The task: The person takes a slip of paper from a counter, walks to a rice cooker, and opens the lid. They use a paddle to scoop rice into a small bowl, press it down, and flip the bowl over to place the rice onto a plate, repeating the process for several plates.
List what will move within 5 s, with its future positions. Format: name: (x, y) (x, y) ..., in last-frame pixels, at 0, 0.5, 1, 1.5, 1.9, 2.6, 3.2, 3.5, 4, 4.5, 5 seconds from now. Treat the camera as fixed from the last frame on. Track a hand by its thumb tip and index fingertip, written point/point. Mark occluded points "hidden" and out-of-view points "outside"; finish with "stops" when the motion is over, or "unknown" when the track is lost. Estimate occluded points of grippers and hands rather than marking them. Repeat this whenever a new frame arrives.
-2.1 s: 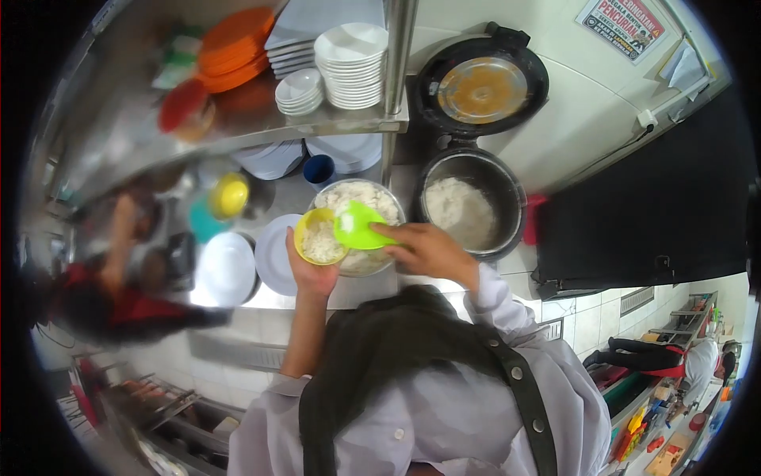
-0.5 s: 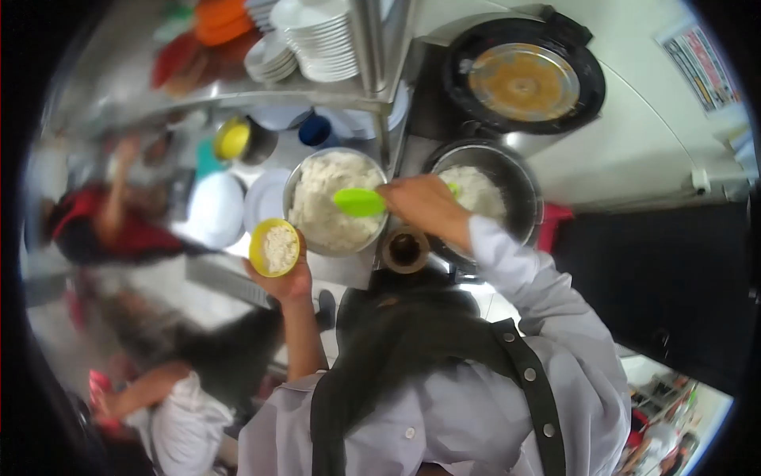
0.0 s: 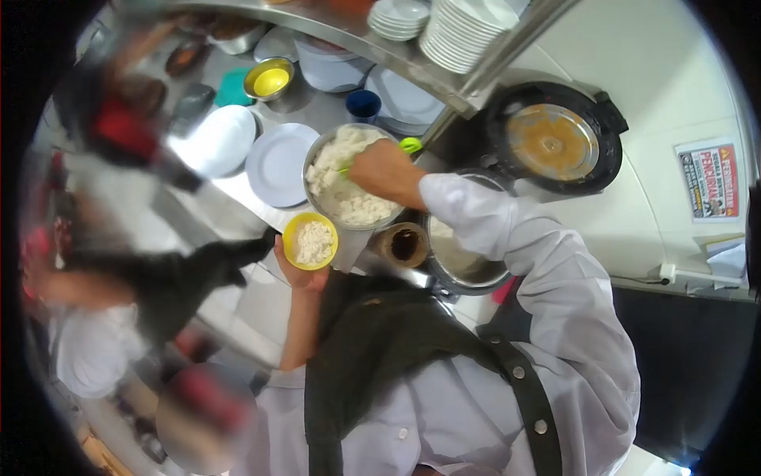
small yellow bowl: (310, 242) (316, 236) (307, 233) (353, 184) (297, 218) (299, 223) (300, 224) (297, 227) (302, 228) (289, 230) (332, 179)
green rice paddle: (348, 168) (358, 188) (379, 187) (368, 183) (406, 191) (351, 196) (354, 197) (353, 197) (343, 199) (361, 190) (350, 174)
left hand: (273, 238)/(300, 218) (280, 231)/(306, 214) (270, 226)/(296, 209) (318, 167)/(346, 152) (261, 214)/(285, 193) (262, 222)/(288, 202) (263, 222)/(287, 202) (260, 223)/(285, 203) (266, 225)/(292, 205) (253, 229)/(279, 208) (299, 169)/(327, 151)
right hand: (366, 178)/(368, 178) (371, 182)/(371, 177) (392, 191)/(394, 190) (399, 222)/(391, 191) (427, 206)/(423, 181) (374, 199)/(379, 197) (370, 196)/(370, 192) (372, 198)/(374, 194) (361, 200)/(368, 198) (374, 191)/(374, 188) (383, 215)/(373, 183)

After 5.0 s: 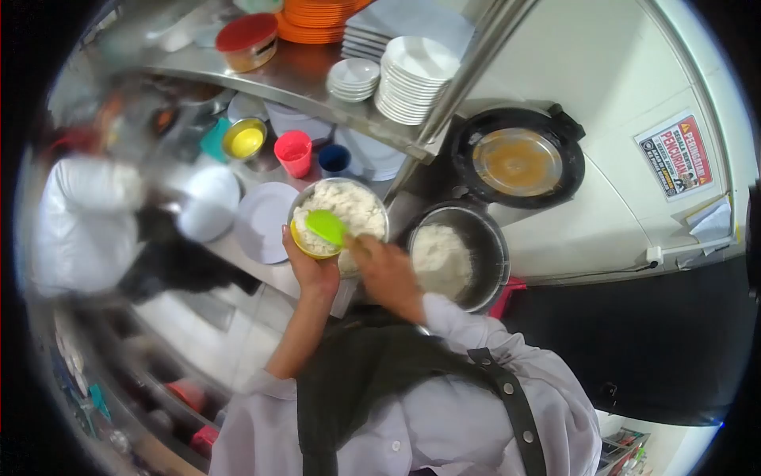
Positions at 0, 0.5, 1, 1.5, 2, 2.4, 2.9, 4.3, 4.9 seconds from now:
small yellow bowl: (315, 234) (332, 244) (321, 247) (278, 262) (280, 261) (297, 252) (319, 241) (330, 245) (277, 257)
green rice paddle: (331, 228) (343, 222) (323, 248) (368, 245) (342, 252) (350, 243) (330, 235) (338, 250) (353, 234)
left hand: (284, 229)/(307, 209) (299, 229)/(323, 211) (292, 236)/(317, 221) (245, 262)/(266, 240) (246, 264)/(267, 241) unknown
right hand: (365, 262)/(352, 235) (370, 240)/(363, 210) (342, 264)/(336, 242) (383, 251)/(382, 237) (359, 257)/(350, 245) (367, 254)/(352, 230) (372, 270)/(357, 238) (359, 272)/(350, 248) (368, 257)/(356, 236)

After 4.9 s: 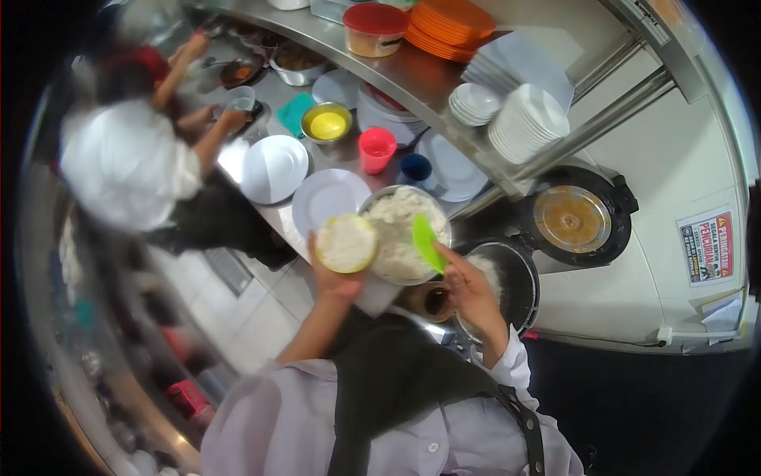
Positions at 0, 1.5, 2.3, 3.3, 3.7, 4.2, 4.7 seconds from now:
small yellow bowl: (346, 244) (304, 181) (502, 272) (446, 282) (476, 294) (520, 286) (481, 294)
green rice paddle: (428, 244) (438, 257) (405, 264) stops
left hand: (315, 230)/(346, 216) (277, 173)/(300, 160) (486, 268)/(479, 244) (461, 337)/(445, 330) (484, 339)/(479, 329) (512, 263)/(529, 268) (468, 262)/(490, 272)
right hand: (446, 269)/(437, 247) (446, 282)/(449, 259) (531, 268)/(511, 256) (442, 284)/(447, 282) (484, 281)/(477, 286) (552, 282)/(542, 274) (619, 217)/(626, 212)

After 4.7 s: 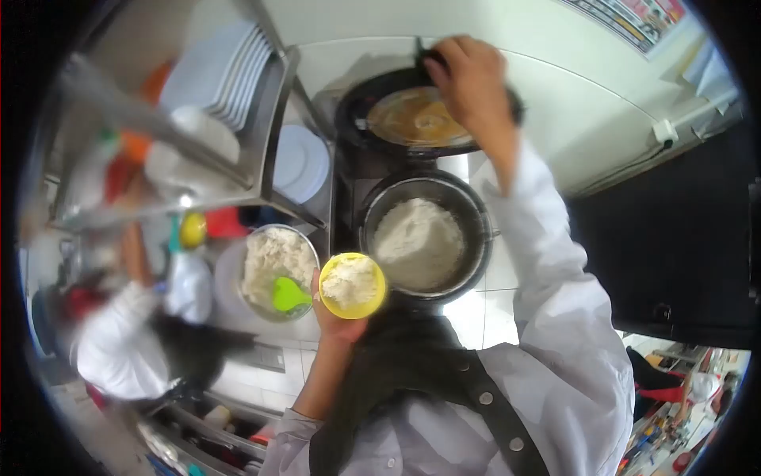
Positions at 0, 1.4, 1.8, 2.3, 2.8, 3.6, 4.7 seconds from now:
small yellow bowl: (352, 286) (242, 318) (243, 315) (230, 307) (229, 325) (252, 331) (246, 333)
green rice paddle: (295, 295) (295, 295) (295, 295) (292, 287) (264, 265) (280, 271) (295, 285)
rice cooker lid: (422, 114) (398, 245) stops
left hand: (313, 270)/(345, 258) (225, 337)/(241, 313) (220, 323)/(230, 301) (205, 316)/(217, 292) (206, 337)/(215, 313) (231, 340)/(240, 317) (224, 341)/(232, 319)
right hand: (429, 66)/(434, 51) (242, 361)/(234, 350) (240, 323)/(236, 319) (305, 302)/(299, 290) (281, 273)/(270, 263) (281, 268)/(286, 265) (297, 294)/(294, 289)

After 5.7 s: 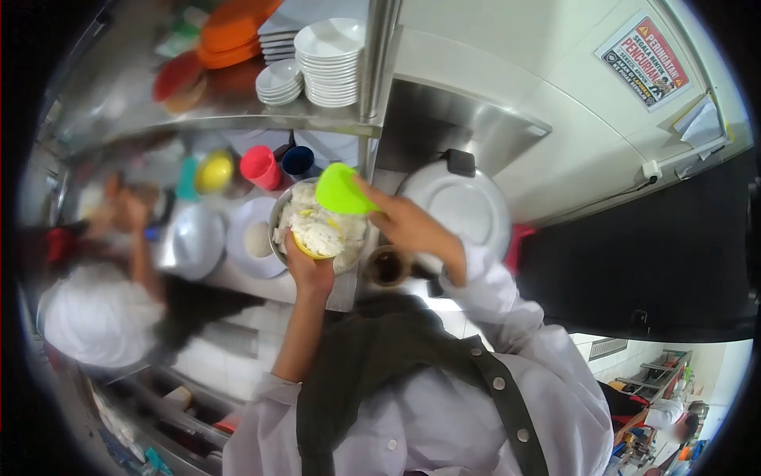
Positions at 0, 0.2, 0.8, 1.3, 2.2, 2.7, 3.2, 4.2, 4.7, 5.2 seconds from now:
small yellow bowl: (317, 236) (331, 244) (299, 236) (297, 246) (267, 280) (270, 278) (270, 269) (309, 240) (304, 247) (303, 241)
green rice paddle: (347, 193) (313, 217) (323, 236) (316, 244) (289, 240) (312, 246) (334, 224) (319, 223) (332, 215) (310, 239)
left hand: (293, 229)/(301, 214) (303, 231)/(314, 216) (279, 230)/(297, 210) (276, 239)/(293, 220) (245, 285)/(252, 263) (247, 285)/(253, 262) (243, 272)/(252, 249) (277, 235)/(295, 213) (273, 244)/(288, 220) (276, 238)/(290, 215)
right hand: (374, 214)/(362, 175) (338, 224)/(319, 210) (355, 267)/(328, 238) (346, 264)/(320, 241) (308, 241)/(310, 237) (323, 240)/(319, 237) (345, 224)/(338, 221) (357, 254)/(338, 212) (358, 242)/(350, 199) (331, 258)/(319, 239)

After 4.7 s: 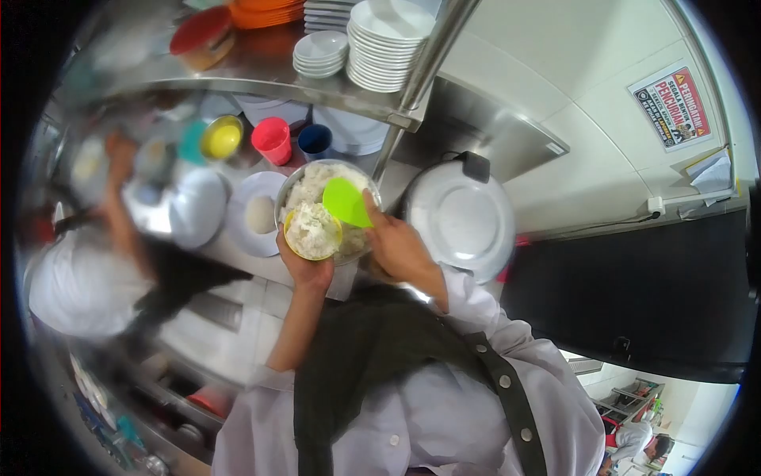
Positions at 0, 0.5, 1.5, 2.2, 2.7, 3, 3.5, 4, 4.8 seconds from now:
small yellow bowl: (313, 232) (314, 225) (328, 233) (315, 227) (313, 225) (309, 223) (304, 220) (299, 219) (297, 220)
green rice paddle: (350, 203) (324, 226) (324, 223) (345, 210) (348, 206) (344, 206) (346, 202) stops
left hand: (281, 225)/(300, 202) (285, 219)/(304, 196) (299, 215)/(318, 205) (284, 214)/(311, 199) (284, 214)/(309, 198) (279, 211)/(305, 193) (275, 210)/(299, 190) (272, 208)/(297, 189) (271, 221)/(289, 200)
right hand: (372, 235)/(371, 190) (345, 249)/(333, 227) (344, 242)/(334, 222) (362, 228)/(357, 210) (366, 226)/(362, 208) (364, 228)/(359, 206) (363, 223)/(360, 200) stops

